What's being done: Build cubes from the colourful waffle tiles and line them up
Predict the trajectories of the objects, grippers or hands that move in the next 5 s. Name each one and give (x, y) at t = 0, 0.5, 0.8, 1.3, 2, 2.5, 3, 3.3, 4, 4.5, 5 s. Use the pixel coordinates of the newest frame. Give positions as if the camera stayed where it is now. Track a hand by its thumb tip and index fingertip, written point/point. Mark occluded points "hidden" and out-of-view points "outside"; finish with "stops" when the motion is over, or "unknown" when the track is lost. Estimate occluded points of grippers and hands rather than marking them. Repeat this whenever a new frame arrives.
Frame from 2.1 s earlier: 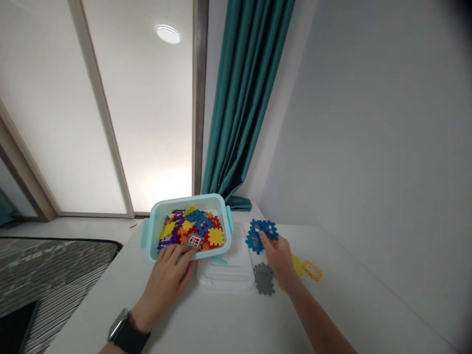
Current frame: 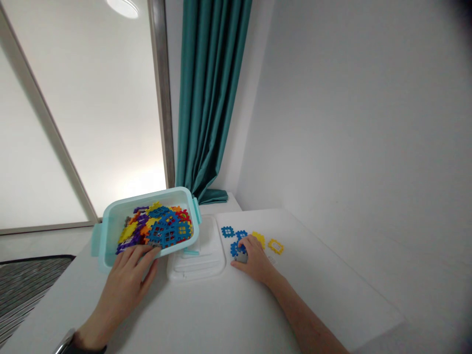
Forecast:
bunch of grey and blue waffle tiles: (240, 253) (243, 247) (244, 245) (180, 222) (149, 226) stops
bunch of yellow, blue and grey waffle tiles: (257, 241) (257, 241) (257, 241) (257, 241) (257, 241) (257, 241) (244, 251) (242, 252) (240, 255) (242, 257) (244, 234)
right hand: (235, 262)/(238, 250) (241, 245)/(244, 242) (247, 234)/(249, 233) (184, 208)/(186, 208) (158, 239)/(154, 234) (174, 229)/(162, 228) (241, 259)/(239, 236) (238, 260)/(236, 244) (238, 261)/(235, 248) (239, 259)/(237, 250) (243, 229)/(245, 225)

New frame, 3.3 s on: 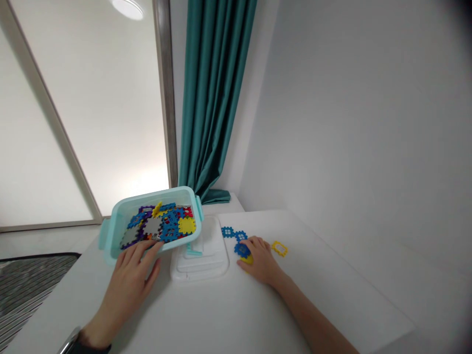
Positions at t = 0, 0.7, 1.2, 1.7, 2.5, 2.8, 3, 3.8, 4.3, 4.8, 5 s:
bunch of yellow, blue and grey waffle tiles: (245, 253) (244, 256) (245, 258) (247, 235) (171, 226) (173, 225) (178, 220) (166, 223) stops
yellow frame tile with white window piece: (279, 249) (279, 249) (279, 249) (279, 249) (279, 249) (279, 249) (279, 249) (279, 249) (273, 257) (264, 260) (251, 255)
right hand: (241, 261)/(239, 245) (242, 262)/(238, 249) (242, 260)/(240, 251) (246, 230)/(248, 226) (167, 217)/(168, 212) (170, 213)/(172, 210) (176, 210)/(177, 204) (247, 238)/(241, 232) (271, 260)/(269, 246) (263, 268)/(263, 261) (249, 259)/(249, 259)

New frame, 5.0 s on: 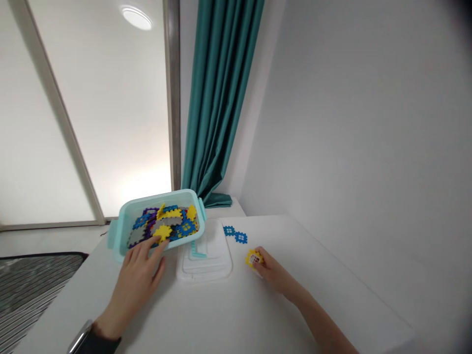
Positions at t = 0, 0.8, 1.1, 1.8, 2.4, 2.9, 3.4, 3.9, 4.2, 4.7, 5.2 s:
mint plastic tub of tiles: (158, 224) (160, 224) (160, 223) (161, 223) (162, 222) (160, 224) (129, 247) (132, 253) stops
yellow frame tile with white window piece: (254, 259) (183, 214) (183, 214) (183, 214) hidden hidden hidden hidden hidden hidden hidden
pair of small blue waffle tiles: (235, 234) (235, 234) (228, 230) (239, 231) (172, 213) hidden hidden hidden hidden hidden hidden
left hand: (162, 258)/(167, 243) (160, 257)/(168, 243) (161, 257)/(168, 243) (158, 258)/(168, 243) (154, 257)/(166, 242) (115, 230)/(115, 226) (64, 246)/(76, 237) (75, 264)/(80, 252) (122, 271)/(141, 232) (127, 255)/(140, 230) (124, 239)/(131, 224)
right hand: (253, 262)/(252, 263) (237, 222)/(231, 220) (230, 235)/(225, 229) (238, 234)/(233, 222) (195, 207)/(194, 195) (192, 220)/(193, 204) (172, 227)/(178, 209) (171, 237)/(178, 221) (194, 247)/(192, 236) (207, 279)/(197, 264) (208, 296)/(201, 270)

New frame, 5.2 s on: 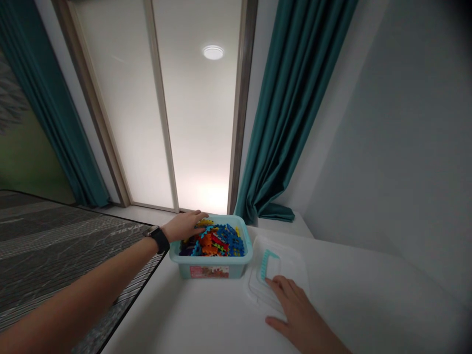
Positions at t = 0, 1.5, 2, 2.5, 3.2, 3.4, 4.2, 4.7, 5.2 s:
mint plastic tub of tiles: (212, 246) (212, 246) (212, 246) (212, 246) (229, 240) (238, 237) (249, 243) (253, 249) (257, 242)
white lid with mint handle: (278, 274) (160, 203) (155, 237) (152, 240) stops
left hand: (205, 230)/(209, 220) (129, 214)/(137, 209) (152, 246)/(158, 244) (160, 243)/(160, 240) (203, 228)/(204, 220) unknown
right hand: (274, 315)/(265, 283) (258, 299)/(242, 285) unknown

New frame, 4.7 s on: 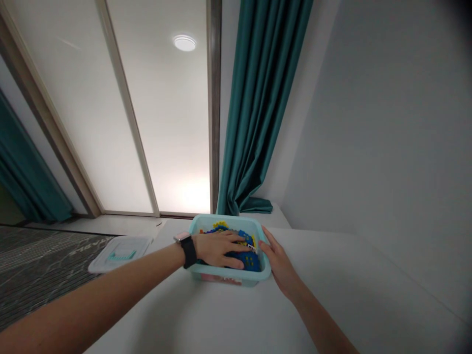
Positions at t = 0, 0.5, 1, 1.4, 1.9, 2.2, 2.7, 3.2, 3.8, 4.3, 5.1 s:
mint plastic tub of tiles: (228, 250) (232, 241) (230, 229) stops
black smartphone: (58, 313) (58, 313) (58, 313) (58, 313) (59, 315) (63, 310) (107, 267) (211, 281) (213, 283) (209, 280) (207, 281)
left hand: (242, 275)/(254, 253) (211, 233)/(217, 225) (199, 226)/(203, 216) (151, 259)/(157, 252) (71, 315)/(55, 316) (86, 302)/(65, 305) (126, 254)/(109, 244) (208, 253)/(216, 251) (212, 261)/(218, 260) (208, 258)/(214, 259) (205, 259)/(214, 252)
right hand: (258, 239)/(260, 225) (259, 229)/(259, 219) (262, 218)/(262, 214) (201, 283)/(191, 272) (175, 304)/(162, 299) (178, 302)/(163, 297) (177, 296)/(172, 285) (220, 295)/(222, 261) (219, 301)/(219, 269) (217, 316)/(216, 272) (218, 305)/(217, 273)

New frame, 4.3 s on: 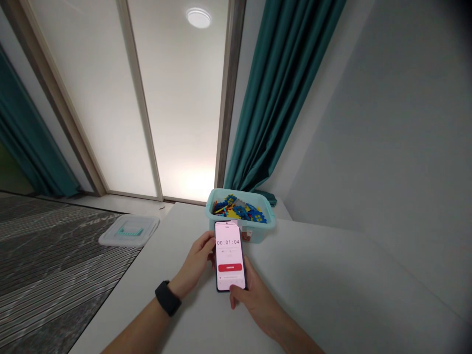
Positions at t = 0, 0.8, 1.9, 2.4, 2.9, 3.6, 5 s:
mint plastic tub of tiles: (240, 213) (240, 213) (240, 213) (240, 213) (240, 213) (241, 214) (252, 227)
black smartphone: (229, 256) (226, 257) (193, 269) (86, 259) (94, 274) (102, 275) hidden
left hand: (221, 238)/(225, 241) (217, 239)/(225, 234) (191, 250)/(193, 236) (99, 248)/(101, 241) (110, 246)/(105, 244) (216, 196)/(213, 196) (264, 238)/(269, 219)
right hand: (228, 291)/(226, 253) (229, 282)/(226, 254) (203, 278)/(205, 247) (208, 275)/(205, 257) (222, 280)/(214, 267) (268, 218)/(264, 213) (281, 232)/(285, 218)

